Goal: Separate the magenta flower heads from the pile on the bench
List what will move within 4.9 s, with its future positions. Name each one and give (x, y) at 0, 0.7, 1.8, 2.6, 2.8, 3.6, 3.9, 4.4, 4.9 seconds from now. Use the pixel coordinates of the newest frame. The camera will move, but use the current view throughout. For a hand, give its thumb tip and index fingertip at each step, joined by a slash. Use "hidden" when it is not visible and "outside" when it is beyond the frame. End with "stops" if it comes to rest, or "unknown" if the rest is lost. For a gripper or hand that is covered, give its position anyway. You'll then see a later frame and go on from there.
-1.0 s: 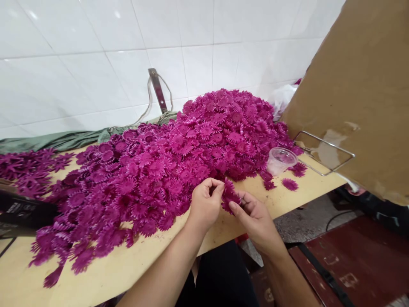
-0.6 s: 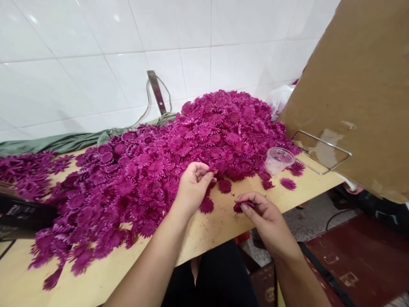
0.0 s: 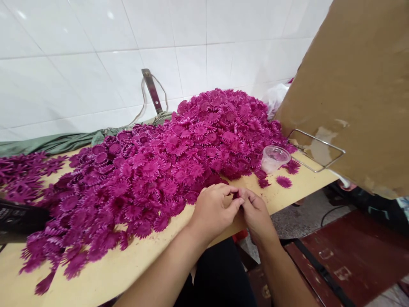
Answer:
magenta flower head stack: (236, 196) (237, 221) (224, 190) (228, 196) (225, 198) (236, 197) (232, 203) (242, 199) (233, 198)
left hand: (240, 199)/(242, 195) (200, 160)/(206, 163) (213, 179)/(214, 183) (221, 200)/(227, 197) (219, 195)/(223, 200) (215, 192)/(221, 187) (230, 199)/(233, 204) (191, 175)/(195, 164) (231, 200)/(236, 197)
right hand: (239, 189)/(235, 202) (235, 213)/(233, 218) (225, 199)/(227, 211) (225, 195)/(224, 204) (224, 195)/(225, 209) (234, 197)/(231, 201) (232, 195)/(232, 210) (238, 199)/(238, 201) (237, 192)/(235, 205)

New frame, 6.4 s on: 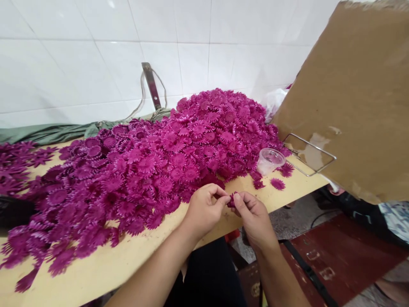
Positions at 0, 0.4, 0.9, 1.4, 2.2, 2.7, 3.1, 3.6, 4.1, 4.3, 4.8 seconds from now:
magenta flower head stack: (232, 200) (226, 211) (219, 196) (215, 194) (212, 207) (198, 194) (198, 193) (194, 198) (198, 193) (195, 197) (182, 205)
left hand: (225, 197)/(227, 201) (170, 157)/(171, 157) (212, 195)/(218, 193) (211, 195)/(214, 191) (152, 162)/(156, 166) (181, 187)/(186, 186) (193, 193)/(194, 197) (146, 163)/(147, 165) (173, 190)/(178, 179) (195, 199)/(196, 204) (188, 192)/(176, 207)
right hand: (231, 194)/(230, 206) (228, 207)/(229, 215) (218, 194)/(215, 198) (217, 189)/(218, 201) (211, 205)/(217, 218) (202, 191)/(206, 195) (198, 191)/(203, 199) (201, 201)/(206, 211) (201, 195)/(203, 196) (197, 202)/(199, 199) (179, 203)/(183, 201)

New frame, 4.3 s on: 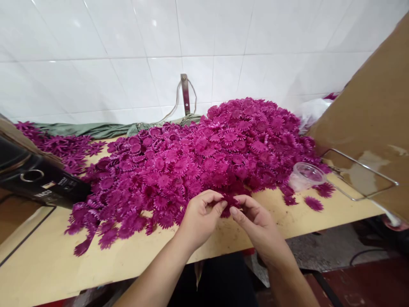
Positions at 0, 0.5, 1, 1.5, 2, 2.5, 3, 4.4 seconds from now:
magenta flower head stack: (228, 203) (217, 208) (251, 188) (209, 197) (218, 190) (207, 196) (192, 207) (202, 185)
left hand: (228, 205)/(229, 210) (224, 197)/(208, 210) (178, 183)/(179, 201) (208, 203)/(202, 217) (196, 191)/(198, 188) (207, 195)/(203, 202) (196, 191)/(189, 208) (176, 187)/(173, 198)
right hand: (232, 209)/(231, 206) (216, 206)/(217, 205) (244, 181)/(247, 186) (216, 188)/(220, 194) (218, 187)/(222, 190) (216, 197)/(214, 188) (189, 205)/(196, 206) (194, 189)/(201, 181)

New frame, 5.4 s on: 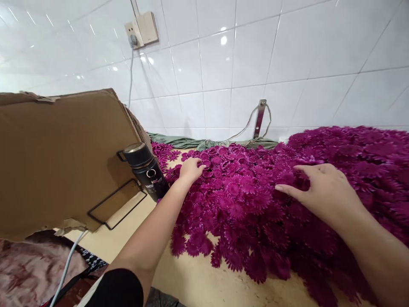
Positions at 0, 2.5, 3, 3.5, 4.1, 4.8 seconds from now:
cupped magenta flower head stack: hidden (308, 264) (309, 275) (324, 262) (303, 246) (293, 227)
right hand: (274, 183)/(290, 172) (306, 266)/(300, 261) (304, 275)/(302, 270) (323, 268)/(314, 257) (308, 242)/(303, 251) (305, 225)/(308, 248)

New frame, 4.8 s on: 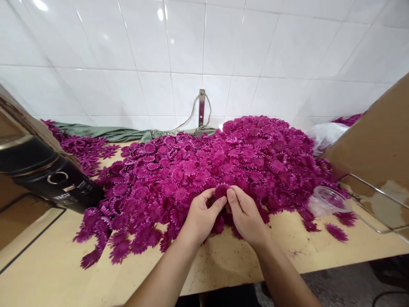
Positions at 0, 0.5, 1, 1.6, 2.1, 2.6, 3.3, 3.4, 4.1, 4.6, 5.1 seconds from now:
cupped magenta flower head stack: (221, 193) (216, 191) (216, 197) (215, 203) (225, 195) (223, 188) (213, 196) (211, 195) (203, 196) (204, 188) (192, 182)
left hand: (227, 197)/(229, 191) (217, 195)/(216, 206) (214, 199)/(218, 194) (213, 209)/(210, 218) (196, 179)/(193, 179) (218, 192)/(219, 182) (218, 193)/(213, 201) (218, 192)/(211, 203) (209, 186)/(201, 200) (211, 189)/(202, 197) (195, 173)/(190, 188)
right hand: (227, 189)/(230, 204) (223, 192)/(220, 188) (217, 200)/(218, 195) (218, 203)/(216, 205) (220, 196)/(219, 189) (221, 185)/(223, 198) (217, 197)/(211, 188) (215, 196)/(208, 192) (219, 168)/(218, 156) (211, 171)/(205, 172) (190, 183)/(186, 181)

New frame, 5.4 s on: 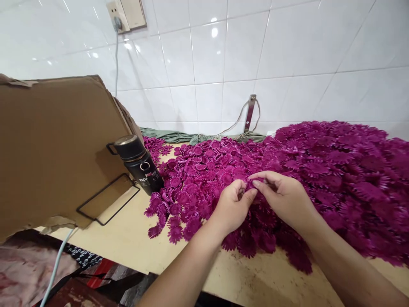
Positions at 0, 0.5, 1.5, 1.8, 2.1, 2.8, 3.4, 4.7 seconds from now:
cupped magenta flower head stack: (251, 187) (243, 192) (234, 192) (238, 190) (243, 194) (239, 190) (238, 184) (226, 189)
left hand: (260, 187)/(247, 196) (250, 190)/(246, 191) (244, 184)/(232, 196) (244, 179)/(238, 194) (248, 192)/(236, 202) (246, 189)/(235, 202) (246, 187)/(238, 195) (229, 185)/(221, 199)
right hand: (254, 183)/(247, 183) (270, 166)/(270, 155) (276, 160)/(273, 150) (240, 187)/(234, 185) (261, 166)/(258, 166) (246, 182)/(241, 185) (244, 183)/(238, 173) (227, 195)/(223, 187)

